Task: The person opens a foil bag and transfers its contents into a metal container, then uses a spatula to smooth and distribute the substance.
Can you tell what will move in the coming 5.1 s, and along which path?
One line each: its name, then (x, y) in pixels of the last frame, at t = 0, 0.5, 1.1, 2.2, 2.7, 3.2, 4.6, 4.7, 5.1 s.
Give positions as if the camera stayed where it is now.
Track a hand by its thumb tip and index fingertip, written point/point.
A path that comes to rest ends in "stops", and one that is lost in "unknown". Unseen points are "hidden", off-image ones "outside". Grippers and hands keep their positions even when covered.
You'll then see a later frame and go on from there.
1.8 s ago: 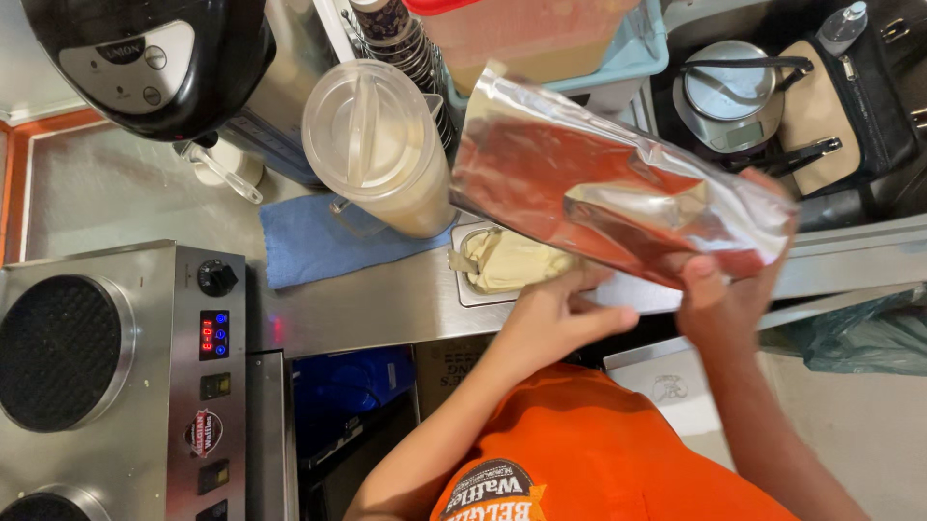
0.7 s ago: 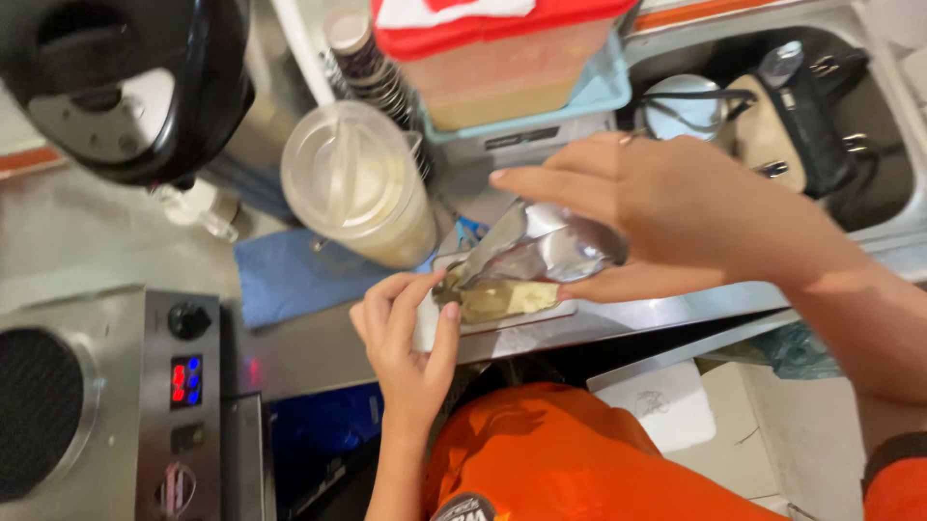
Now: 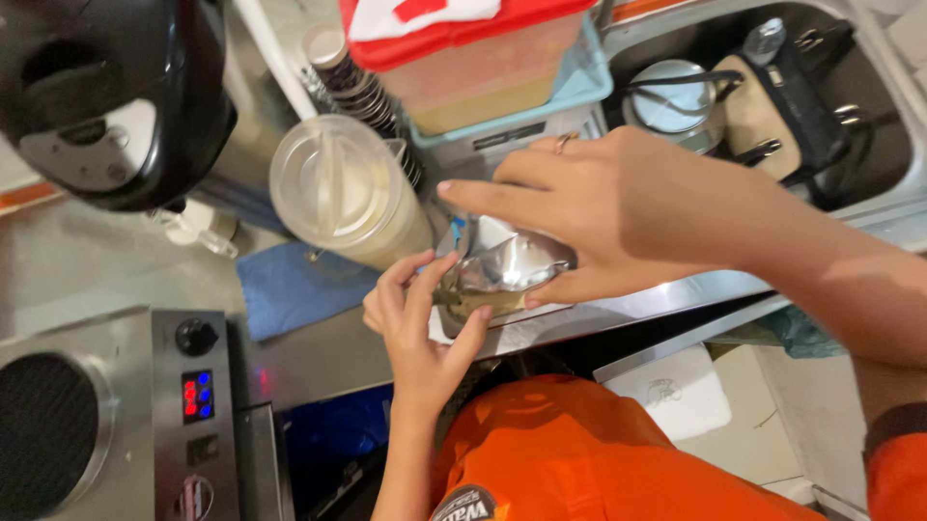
silver foil bag: (510, 260) (498, 261) (505, 248) (500, 231) (502, 248) (502, 248) (506, 221) (508, 214) (506, 209)
left hand: (486, 311)/(451, 261) (492, 311)/(448, 258) (491, 296)/(484, 265) (474, 287)/(457, 285) (466, 302)/(438, 305) (465, 289)/(429, 297) (500, 287)/(406, 172) (491, 292)/(416, 184) (490, 281)/(475, 255)
right hand: (534, 302)/(452, 190) (522, 304)/(431, 196) (522, 296)/(460, 181) (578, 260)/(565, 235) (583, 261)/(580, 232) (594, 256)/(586, 226) (524, 263)/(514, 180) (525, 260)/(517, 174) (520, 253)/(514, 157)

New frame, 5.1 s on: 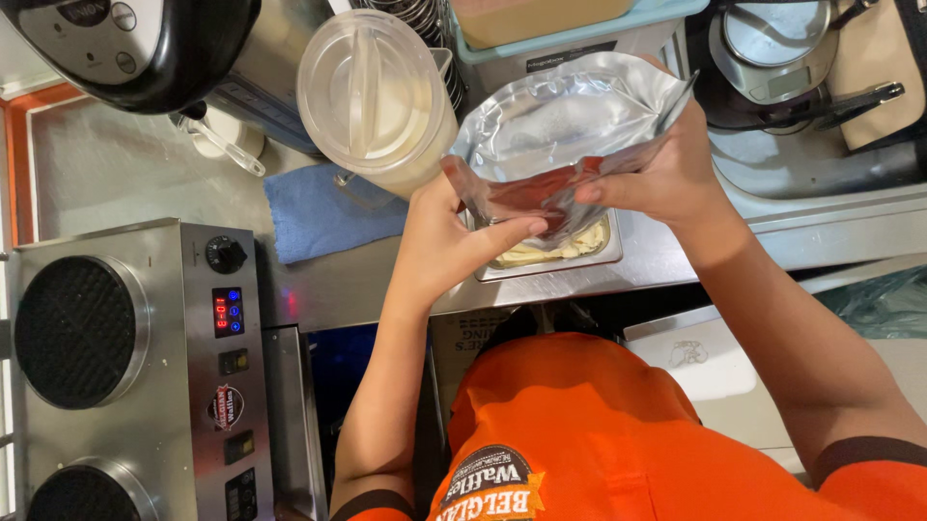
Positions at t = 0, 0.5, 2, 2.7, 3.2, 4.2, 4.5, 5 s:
silver foil bag: (565, 145) (579, 113) (615, 175) (615, 183) (621, 177) (692, 129) (683, 128) (675, 125)
metal spatula: hidden hidden hidden hidden hidden hidden (456, 229) (448, 209)
left hand: (533, 228)/(519, 197) (517, 199)/(482, 125) (506, 160)/(548, 89) (495, 205)/(535, 139) (515, 213)/(561, 151) (481, 191)/(464, 208) (510, 223)/(461, 191) (466, 192)/(463, 206)
right hand: (576, 200)/(584, 79) (573, 210)/(573, 193) (658, 182)/(611, 172) (706, 169)/(620, 194) (712, 165)/(642, 181) (735, 178)/(697, 144) (727, 179)/(689, 146) (722, 172)/(684, 140)

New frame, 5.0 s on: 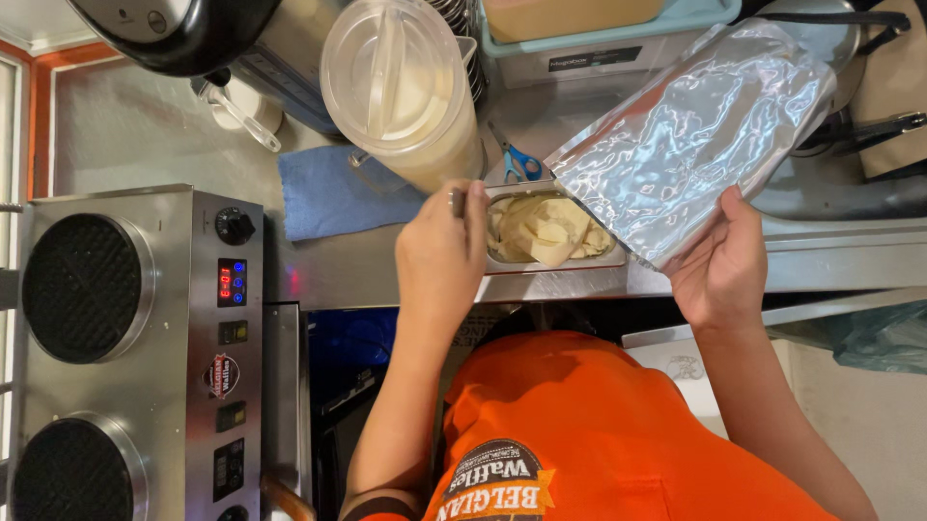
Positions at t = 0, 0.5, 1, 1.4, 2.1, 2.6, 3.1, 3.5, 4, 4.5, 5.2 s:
silver foil bag: (692, 140) (675, 144) (692, 136) (691, 135) (726, 160) (722, 161) (703, 161) (714, 160) (707, 157) (690, 161) (691, 163)
metal spatula: (461, 205) (439, 237) (466, 255) (450, 255) (466, 217) (477, 252) (461, 240) (451, 241) (480, 255) (477, 253) (471, 236)
left hand: (480, 190)/(475, 204) (366, 237)/(399, 240) (437, 263)/(451, 254) (423, 262)/(435, 257) (456, 206)/(460, 208) (419, 248)/(446, 249) (404, 241)/(429, 229) (387, 249)/(418, 246) (424, 256)/(446, 251) (425, 242)/(432, 219) (359, 214)/(403, 220)
right hand: (736, 190)/(700, 156) (728, 189)/(688, 152) (724, 200)/(694, 166) (722, 195)/(700, 161) (771, 206)/(740, 172) (770, 200)/(736, 171) (746, 197)/(710, 169) (756, 199)/(723, 170) (745, 195)/(711, 171) (730, 196)/(699, 171) (732, 195)/(699, 186)

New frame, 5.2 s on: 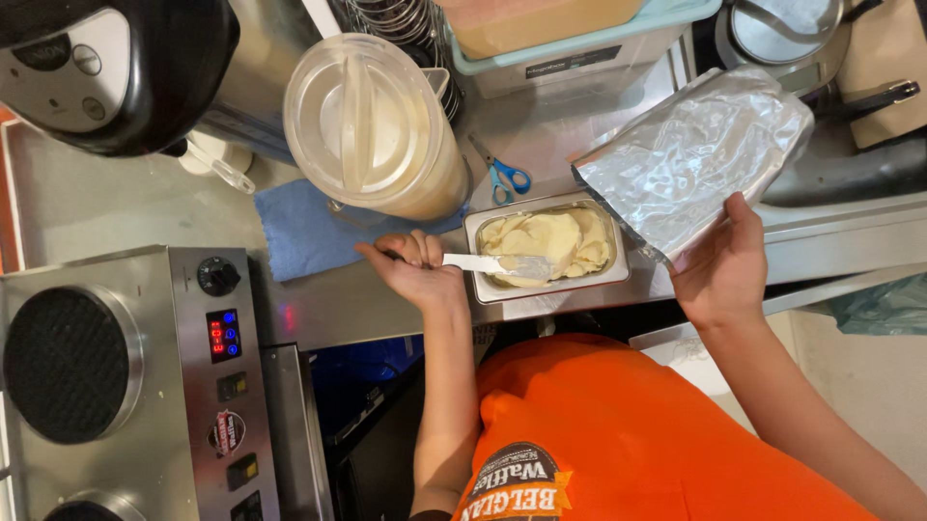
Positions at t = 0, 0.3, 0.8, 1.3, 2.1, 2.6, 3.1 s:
silver foil bag: (692, 159) (697, 164) (698, 165) (709, 179) (723, 410) (650, 413) (727, 411)
metal spatula: (471, 262) (457, 268) (454, 272) (492, 251) (627, 361) stops
left hand: (352, 248)/(398, 250) (342, 268)/(387, 258) (341, 313)/(402, 285) (452, 230)/(453, 212) (647, 404)/(680, 374) (626, 410)/(625, 403) (715, 419)/(726, 375)
right hand: (739, 190)/(703, 182) (740, 196)/(707, 173) (738, 201)/(706, 172) (767, 214)/(728, 186) (785, 413)/(707, 403) (664, 469)/(669, 419) (775, 454)/(777, 453)

